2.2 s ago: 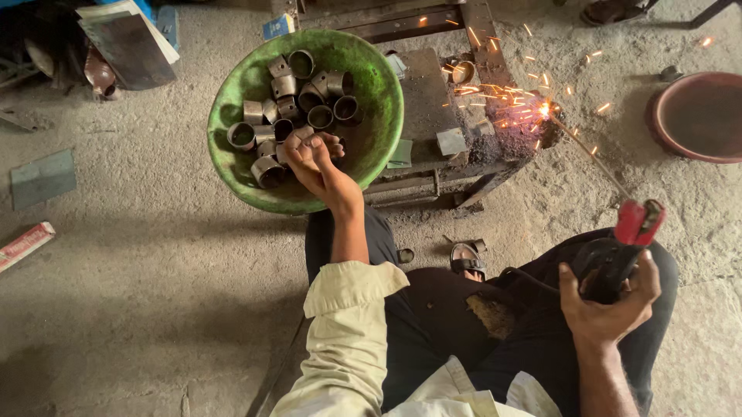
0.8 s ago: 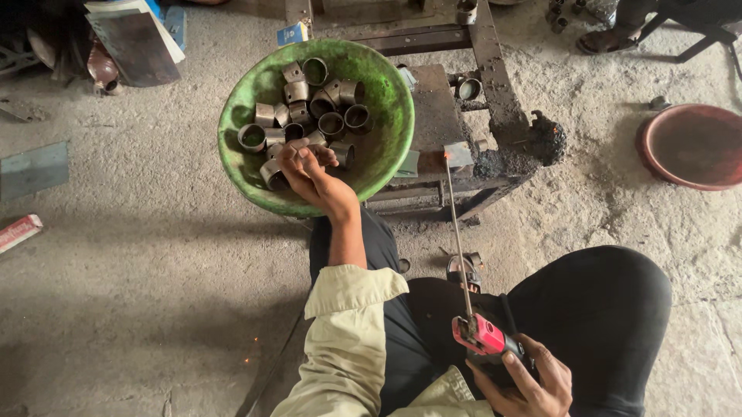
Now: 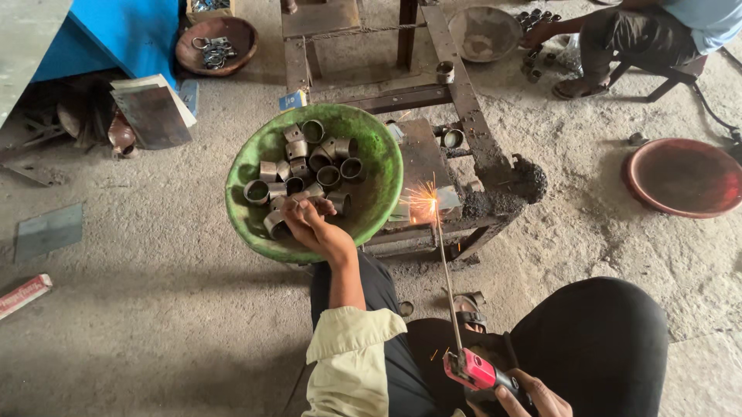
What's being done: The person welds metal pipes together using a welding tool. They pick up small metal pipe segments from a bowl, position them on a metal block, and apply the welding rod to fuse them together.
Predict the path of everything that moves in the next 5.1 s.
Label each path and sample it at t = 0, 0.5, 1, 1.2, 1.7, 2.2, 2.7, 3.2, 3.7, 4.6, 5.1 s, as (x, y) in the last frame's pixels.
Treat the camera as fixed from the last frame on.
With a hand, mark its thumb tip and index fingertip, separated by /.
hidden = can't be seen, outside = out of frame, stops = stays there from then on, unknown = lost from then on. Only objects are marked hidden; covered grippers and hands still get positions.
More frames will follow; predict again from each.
red and black electrode holder with welding rod: (485, 375) (482, 373) (592, 361) hidden hidden hidden (691, 366) (691, 379) (648, 334) (660, 338) (665, 279)
pipe segment capped with a square plate: (445, 199) (445, 199) (445, 199) (445, 199) (445, 199) (445, 199) (445, 199) (455, 120) hidden hidden hidden
short steel pipe segment: (277, 224) (277, 224) (277, 224) (277, 224) (277, 224) (278, 231) (449, 278) (469, 214) (453, 207) stops
small square metal plate: hidden hidden hidden hidden hidden hidden hidden hidden (416, 221) (456, 205) (455, 201)
left hand: (302, 203)/(301, 198) (298, 198)/(302, 197) (302, 199)/(302, 193) (327, 195)/(323, 190) (305, 237)/(280, 216) (284, 239)/(268, 230) (436, 281)/(442, 279) (465, 224)/(469, 220) (430, 229)/(402, 217) (469, 214)/(443, 184) (455, 218)/(438, 173)
right hand: (504, 389)/(499, 379) (487, 391)/(496, 379) (570, 342)/(591, 328) (598, 315)/(617, 302) (582, 286)/(583, 274) (596, 267)/(586, 257) (721, 356)/(696, 338) (719, 367)/(687, 345) (688, 344)/(658, 322) (688, 350)/(655, 327) (607, 294)/(687, 288)

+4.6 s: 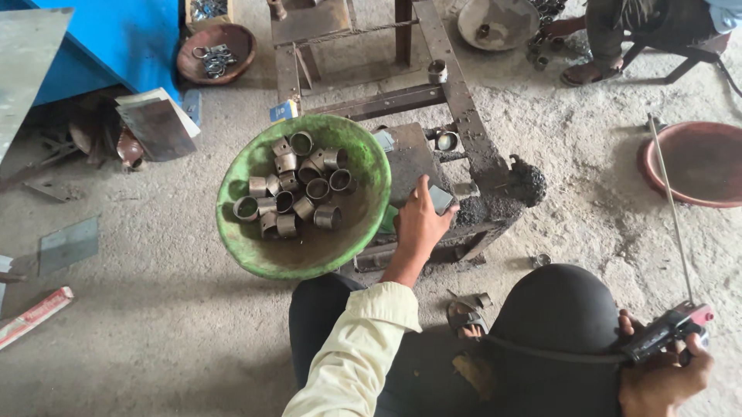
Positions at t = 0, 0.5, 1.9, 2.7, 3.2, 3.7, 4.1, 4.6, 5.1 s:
red and black electrode holder with welding rod: (667, 331) (658, 274) (593, 293) (603, 303) (596, 304) (592, 299) (611, 307) (582, 330) (573, 329)
left hand: (454, 208)/(424, 178) (439, 212)/(417, 167) (440, 211)/(421, 175) (440, 209)/(425, 180) (440, 205)/(428, 181) (439, 208)/(434, 201) (442, 211)/(439, 200) (436, 214)/(439, 199) (433, 215)/(436, 201)
right hand: (696, 345)/(663, 320) (594, 290)/(683, 283) (547, 312)/(609, 285) (553, 313)/(630, 305) (547, 318)/(622, 304) (546, 313)/(618, 295) (561, 318)/(634, 306) (538, 354)/(606, 325) (533, 350)/(597, 320)

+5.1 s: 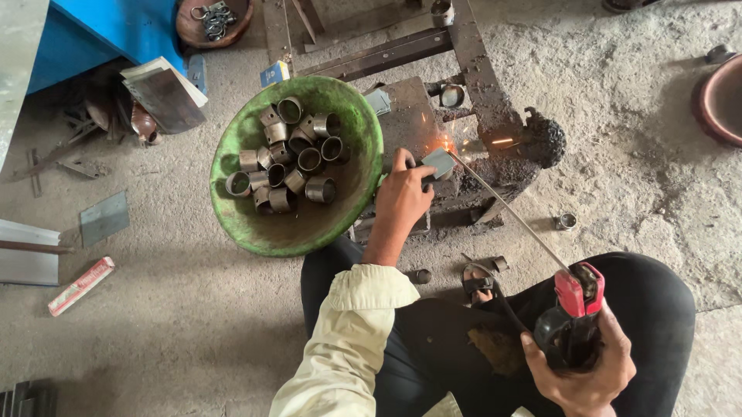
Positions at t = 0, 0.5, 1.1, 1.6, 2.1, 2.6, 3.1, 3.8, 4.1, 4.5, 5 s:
red and black electrode holder with welding rod: (575, 315) (574, 316) (583, 318) (577, 316) (576, 313) (576, 313) (572, 310) (588, 328) (578, 373) (481, 371) (472, 370)
left hand: (429, 187)/(432, 171) (433, 187)/(432, 170) (432, 185)/(433, 170) (434, 189)/(435, 172) (430, 186)/(427, 175) (434, 188)/(435, 170) (433, 190)/(435, 172) (431, 187)/(433, 170) (427, 177)/(430, 159) (317, 145)/(307, 128) (315, 142)/(301, 128)
right hand: (530, 335)/(603, 307) (529, 333)/(605, 306) (536, 333)/(611, 302) (530, 333)/(608, 304) (531, 333)/(603, 300) (531, 332)/(605, 303) (530, 332)/(598, 300) (536, 335)/(622, 324) (519, 375)/(600, 361) (474, 378)/(491, 354) (471, 377)/(481, 356)

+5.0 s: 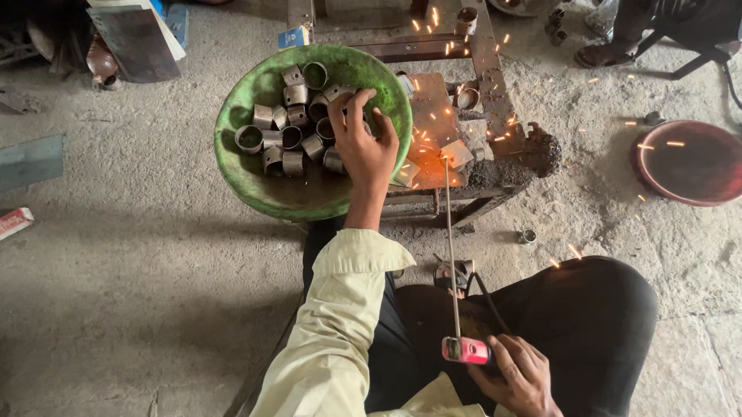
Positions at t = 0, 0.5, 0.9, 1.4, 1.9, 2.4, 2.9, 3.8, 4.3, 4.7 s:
red and black electrode holder with welding rod: (478, 353) (473, 348) (472, 346) (471, 348) (474, 344) (478, 365) (602, 315) (571, 313) (565, 310) (560, 310)
left hand: (373, 111)/(371, 92) (374, 113)/(370, 93) (375, 115)/(370, 92) (377, 111)/(374, 91) (377, 113)/(372, 92) (378, 114)/(372, 92) (379, 116)/(379, 96) (386, 119)/(392, 99) stops
right hand: (471, 362)/(492, 338) (467, 361)/(486, 333) (468, 353)/(486, 333) (468, 357)/(485, 333) (474, 353)/(488, 328) (476, 360)/(496, 345) (543, 327)/(623, 319) (523, 333)/(601, 315) (520, 329)/(595, 311) (513, 328)/(585, 313)

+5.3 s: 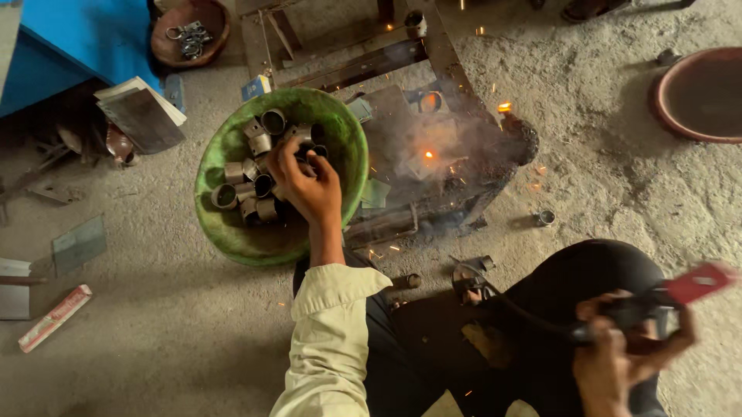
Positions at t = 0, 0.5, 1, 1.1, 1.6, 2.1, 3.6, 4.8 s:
red and black electrode holder with welding rod: (661, 301) (674, 307) (684, 311) (685, 312) (686, 318) (689, 329) (693, 292) (603, 255)
short steel pipe segment: (422, 166) (422, 166) (422, 166) (422, 166) (422, 166) (479, 86) (464, 79) (464, 79)
short steel pipe segment: (301, 197) (301, 197) (306, 201) (305, 188) (433, 224) (440, 178) (408, 181) (408, 181)
small square metal plate: hidden (371, 204) (371, 204) (371, 204) hidden hidden (382, 194) (414, 180)
left hand: (307, 155)/(298, 137) (291, 181)/(278, 168) (300, 189)/(286, 182) (302, 178)/(285, 169) (427, 224)/(432, 213) (426, 181)/(439, 177) (393, 202)/(360, 173) (412, 190)/(407, 178)

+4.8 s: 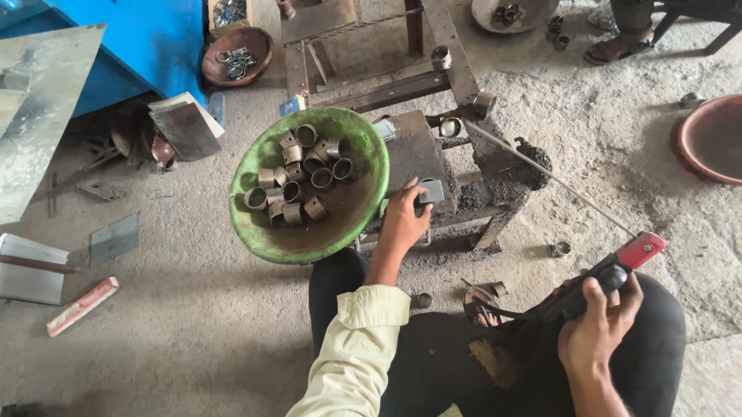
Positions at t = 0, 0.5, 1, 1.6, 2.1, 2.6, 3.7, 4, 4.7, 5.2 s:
red and black electrode holder with welding rod: (612, 273) (625, 269) (607, 274) (597, 278) (597, 272) (571, 329) (557, 315) stops
left hand: (428, 204)/(424, 192) (425, 200)/(410, 180) (425, 202)/(408, 179) (427, 201)/(410, 179) (424, 201)/(418, 186) (426, 203)/(424, 191) stops
right hand: (591, 284)/(619, 269) (576, 283)/(638, 277) (550, 290)/(618, 276) (545, 293)/(621, 284) (544, 289)/(618, 271) (530, 349)/(602, 329) (519, 340)/(583, 315) (521, 340)/(585, 317) (519, 337)/(581, 313) (520, 332)/(579, 310)

